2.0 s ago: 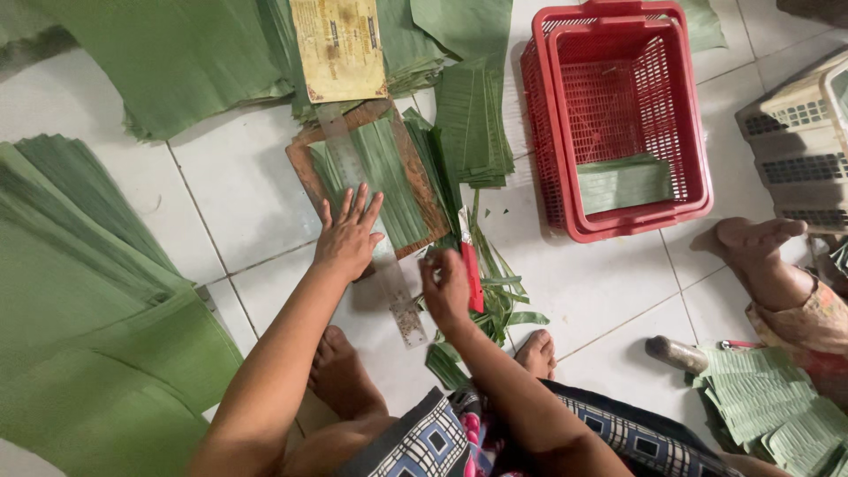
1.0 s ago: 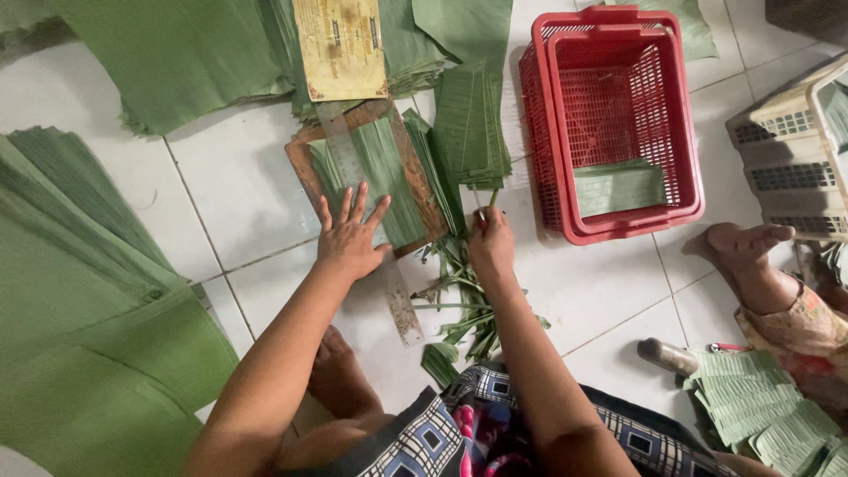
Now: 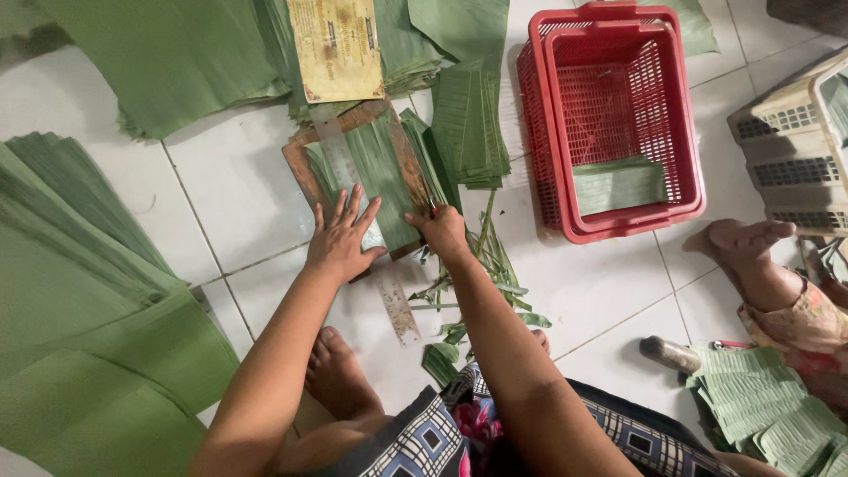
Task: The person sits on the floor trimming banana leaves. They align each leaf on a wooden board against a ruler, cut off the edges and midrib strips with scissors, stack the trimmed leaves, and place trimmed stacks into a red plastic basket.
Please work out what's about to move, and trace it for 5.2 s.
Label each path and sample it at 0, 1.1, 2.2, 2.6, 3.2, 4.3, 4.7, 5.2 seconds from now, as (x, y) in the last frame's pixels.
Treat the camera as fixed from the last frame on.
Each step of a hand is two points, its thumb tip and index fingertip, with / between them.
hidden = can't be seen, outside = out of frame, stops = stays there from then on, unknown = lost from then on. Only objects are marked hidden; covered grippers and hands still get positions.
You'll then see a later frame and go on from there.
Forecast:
red utility knife: (432, 212) (445, 209) (434, 199) (434, 199) (433, 198) (433, 199) (453, 229) (387, 172)
trimmed rectangular banana leaf stack: (382, 182) (382, 182) (384, 183) (385, 182) (383, 183) (384, 184) (383, 183) (377, 162)
left hand: (383, 253)/(377, 199) (383, 253)/(377, 197) (381, 255)/(369, 195) (381, 255)/(368, 193) (380, 255)/(355, 186) stops
right hand: (407, 217)/(421, 213) (419, 208)/(438, 215) (403, 204)/(420, 199) (404, 204)/(419, 200) (403, 205)/(423, 199) (404, 204)/(421, 198) (422, 202)/(445, 187) (376, 176)/(391, 162)

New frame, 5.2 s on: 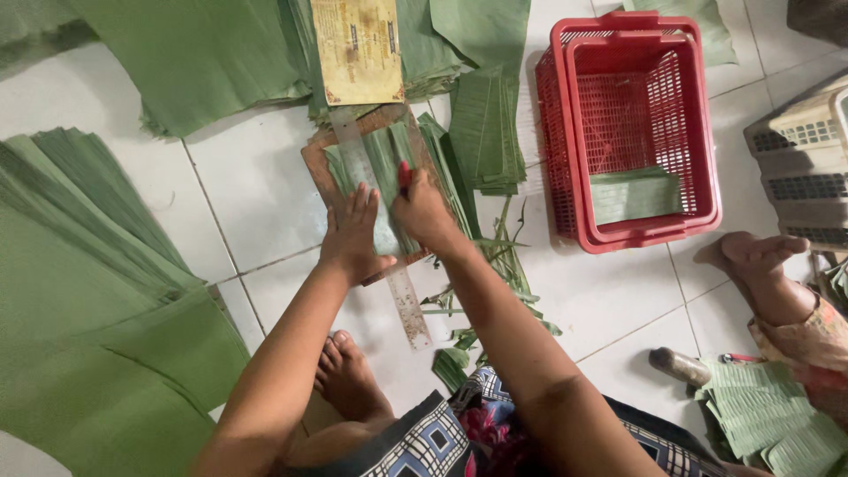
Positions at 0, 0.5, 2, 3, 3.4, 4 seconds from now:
red utility knife: (404, 176) (379, 177) (405, 251) (435, 282) (387, 183) (376, 171)
trimmed rectangular banana leaf stack: (395, 166) (402, 171) (400, 182) (403, 187) (400, 164) (400, 167)
left hand: (393, 262)/(372, 189) (393, 260)/(368, 189) (377, 249)/(371, 186) (390, 260)/(370, 190) stops
right hand: (394, 180)/(408, 166) (371, 191)/(389, 188) (403, 268)/(415, 260) (439, 299)/(455, 292) (383, 199)/(401, 194) (366, 185)/(388, 182)

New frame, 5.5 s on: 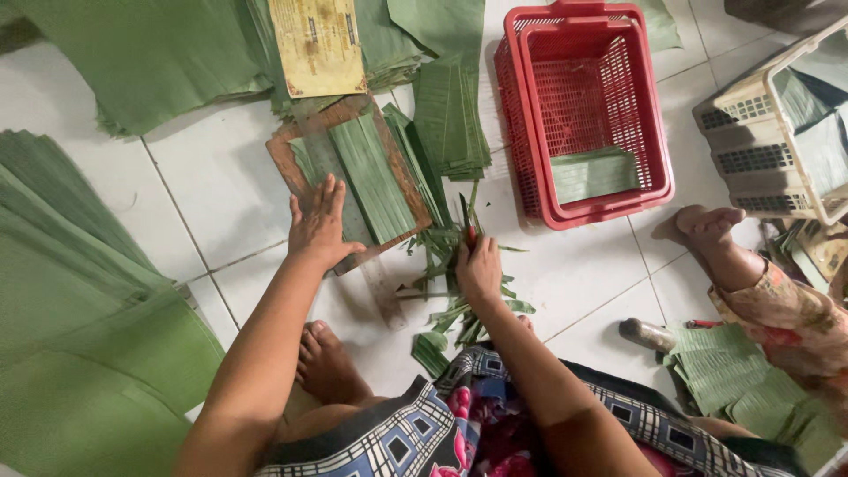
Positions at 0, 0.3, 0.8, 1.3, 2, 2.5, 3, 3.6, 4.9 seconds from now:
metal ruler: (352, 219) (351, 218) (353, 224) (352, 226) (351, 232) (355, 232) (378, 189) stops
trimmed rectangular banana leaf stack: (372, 178) (368, 177) (363, 176) (586, 118) (564, 146) (585, 135) stops
bunch of narrow leaf offcuts: (309, 163) (313, 163) (304, 164) (303, 184) (301, 185) (316, 184) (333, 182) (329, 175) (575, 292)
left hand: (365, 251)/(340, 179) (362, 248)/(339, 178) (355, 252)/(336, 183) (353, 255)/(330, 186) (353, 257)/(330, 186) (359, 254)/(337, 181) (366, 257)/(338, 175) (362, 252)/(322, 166) (365, 256)/(328, 174)
right hand: (461, 244)/(474, 236) (382, 192)/(401, 183) (375, 194)/(389, 162) (625, 104)/(613, 94) (570, 145)/(582, 120) (383, 263)/(392, 244) (415, 241)/(419, 226) (330, 202)/(355, 183) (453, 130)/(475, 104)

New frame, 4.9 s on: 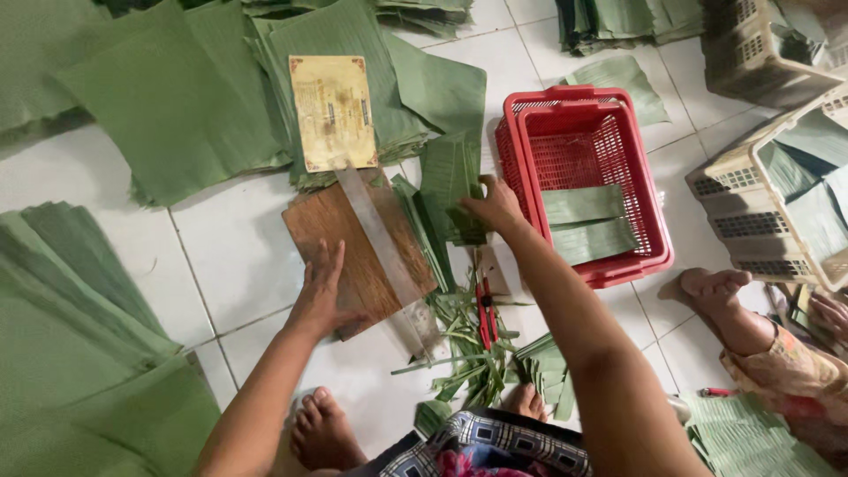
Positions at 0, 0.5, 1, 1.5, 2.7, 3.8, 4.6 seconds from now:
stack of small dark green leaf pieces: (453, 188) (445, 186) (459, 153) (338, 257) (483, 225) (453, 224) (453, 224)
stack of broad light green banana leaves: (126, 427) (126, 427) (126, 427) (126, 427) outside (201, 429) (342, 287)
left hand: (370, 319)/(338, 241) (371, 328)/(341, 243) (371, 326)/(341, 245) (347, 281)/(325, 245) outside outside (319, 264)/(294, 224)
right hand: (457, 199)/(478, 175) (432, 181)/(482, 171) (461, 166)/(486, 138) (358, 275)/(379, 230) (468, 221)/(479, 199) (275, 311)/(258, 285) (407, 312)/(391, 321)

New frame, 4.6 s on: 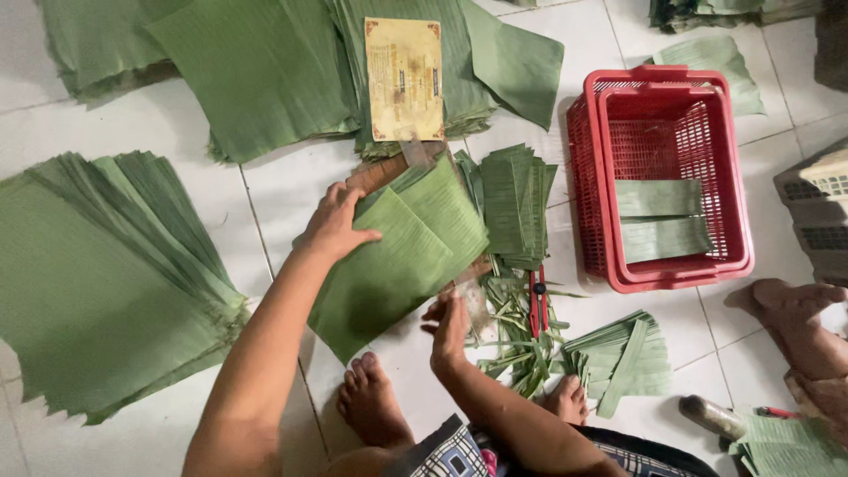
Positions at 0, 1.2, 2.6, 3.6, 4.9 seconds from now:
stack of small dark green leaf pieces: (514, 205) (514, 205) (514, 205) (514, 205) (492, 193)
stack of broad light green banana leaves: (395, 258) (378, 231) (56, 303) (383, 238) (363, 244)
left hand: (377, 234)/(357, 191) (349, 250)/(351, 236) (63, 303)/(29, 297) (357, 248)/(341, 223) (344, 263)/(326, 237)
right hand: (457, 291)/(440, 297) (412, 241)/(407, 226) (113, 323)/(120, 257) (434, 247)/(439, 215) (485, 204)/(520, 173)

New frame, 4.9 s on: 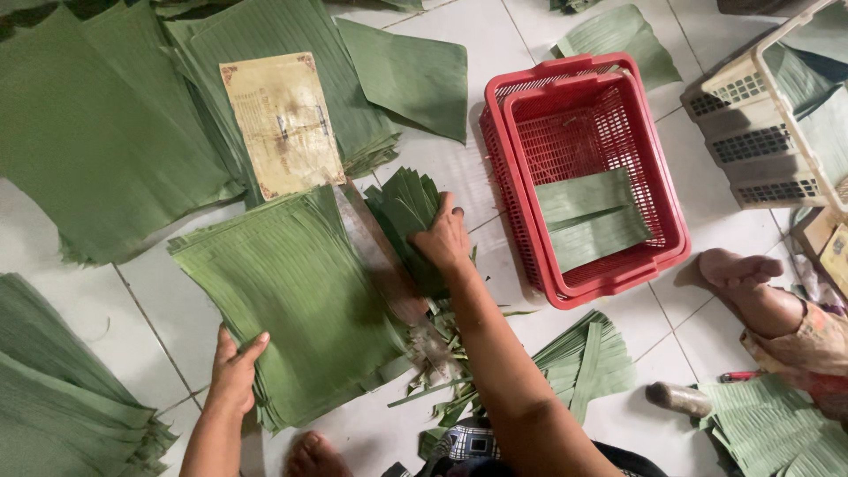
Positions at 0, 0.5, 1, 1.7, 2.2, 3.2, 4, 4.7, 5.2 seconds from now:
metal ruler: (391, 278) (391, 278) (383, 261) (396, 287) (460, 337) stops
stack of small dark green leaf pieces: (413, 225) (450, 170) (443, 181) stops
stack of broad light green banana leaves: (289, 305) (298, 305) (304, 303) (309, 302) (307, 308) (306, 307) (305, 317) (315, 273) (329, 290)
left hand: (267, 336)/(243, 309) (273, 344)/(245, 315) (272, 342)/(247, 307) (293, 343)/(267, 310) (294, 342)/(268, 314) (247, 341)/(249, 328) (283, 345)/(265, 311) (306, 396)/(290, 339) (288, 336)/(280, 311)
right hand: (410, 237)/(441, 195) (436, 177)/(462, 136) (385, 273)/(406, 252) (417, 294)/(432, 280) (368, 260)/(358, 247) (357, 280)/(380, 260) (336, 285)/(353, 238) (389, 349)/(387, 270) (390, 316)/(387, 283)

